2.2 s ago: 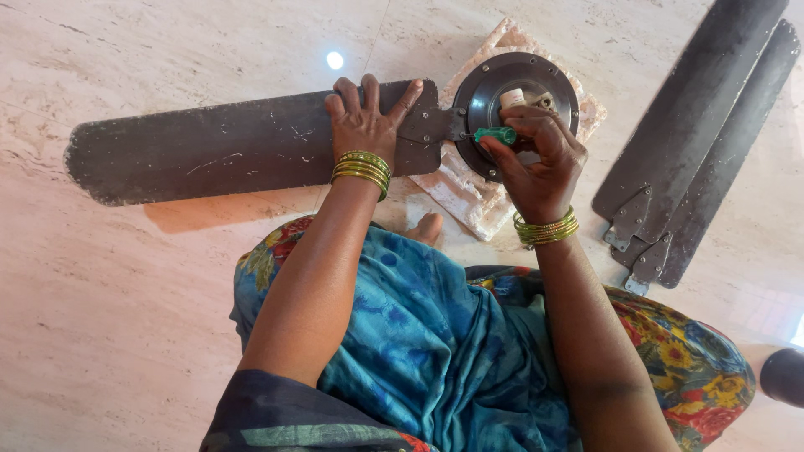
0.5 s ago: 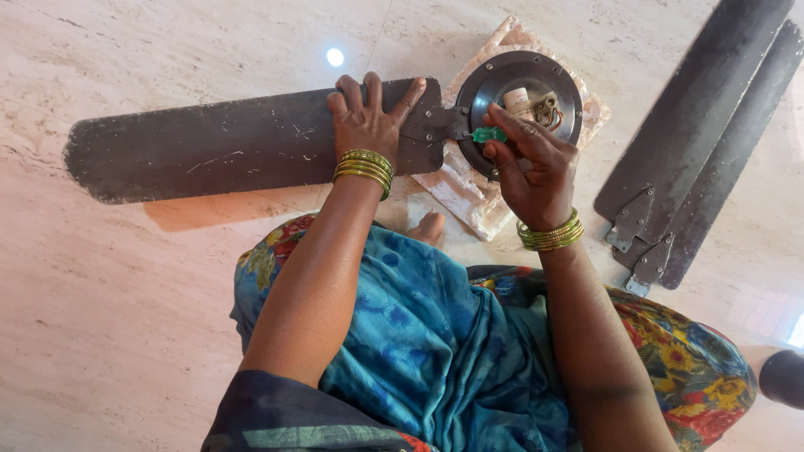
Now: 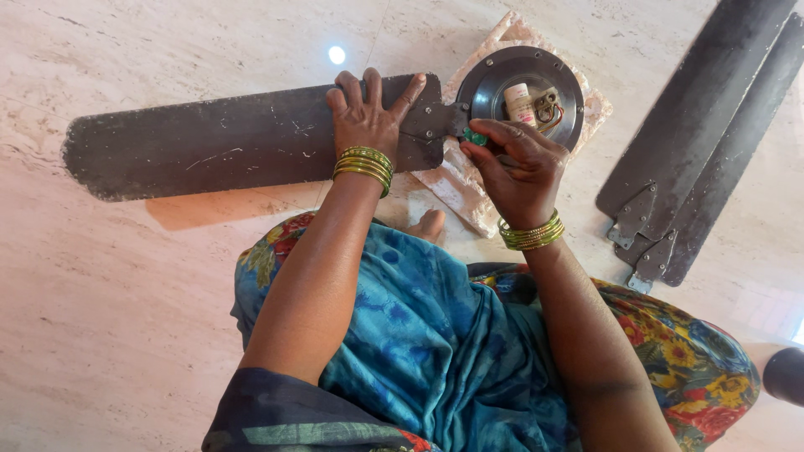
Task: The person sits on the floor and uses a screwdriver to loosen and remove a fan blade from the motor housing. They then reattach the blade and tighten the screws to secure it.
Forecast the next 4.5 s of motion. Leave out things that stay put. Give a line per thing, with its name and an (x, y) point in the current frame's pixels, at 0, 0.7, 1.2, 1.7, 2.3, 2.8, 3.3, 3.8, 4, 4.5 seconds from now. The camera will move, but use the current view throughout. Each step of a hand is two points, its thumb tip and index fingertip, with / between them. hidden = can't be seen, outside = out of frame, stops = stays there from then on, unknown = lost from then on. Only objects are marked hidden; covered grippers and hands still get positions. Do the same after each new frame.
green-handled screwdriver: (475, 137) (489, 128) (495, 127) (503, 122) (499, 121) (497, 123) (498, 124) (497, 125) (493, 124) (489, 127)
right hand: (469, 147)/(477, 124) (487, 132)/(507, 121) (494, 135)/(513, 116) (509, 125)/(525, 101) (506, 131)/(514, 103) (503, 131)/(510, 105) (504, 128)/(509, 102) (501, 131)/(507, 105) (497, 132)/(504, 103) (493, 133)/(497, 109)

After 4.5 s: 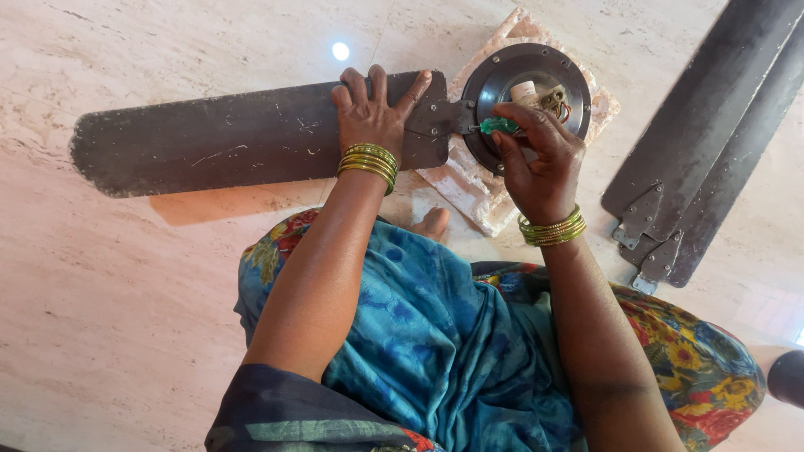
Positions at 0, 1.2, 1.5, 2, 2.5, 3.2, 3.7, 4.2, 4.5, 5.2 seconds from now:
green-handled screwdriver: (494, 126) (487, 124) (493, 120) (499, 124) (508, 127) (500, 126) (490, 127) (488, 125) (489, 124) (473, 139)
left hand: (376, 135)/(428, 69) (379, 134)/(428, 69) (379, 134)/(429, 68) (377, 134)/(429, 67) (376, 137)/(429, 67) (375, 136)/(429, 67) (378, 129)/(429, 65) (379, 134)/(428, 65) (378, 134)/(427, 66) (381, 118)/(427, 69)
right hand: (498, 132)/(502, 107) (497, 126)/(491, 102) (501, 121)/(505, 101) (495, 127)/(514, 113) (503, 127)/(532, 117) (495, 124)/(521, 87) (498, 131)/(494, 105) (494, 128)/(494, 105) (494, 125)/(500, 102) (468, 143)/(480, 120)

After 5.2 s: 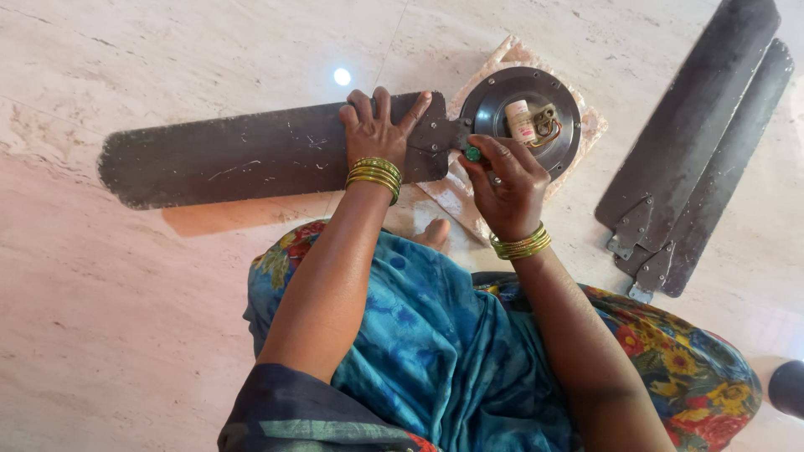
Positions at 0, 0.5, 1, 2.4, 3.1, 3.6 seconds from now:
green-handled screwdriver: (471, 153) (508, 122) (505, 122) (497, 116) stops
left hand: (384, 135)/(428, 90) (388, 152)/(430, 91) stops
right hand: (466, 157)/(477, 136) (519, 130)/(535, 104) (512, 129)/(527, 105) (509, 116)/(515, 84) stops

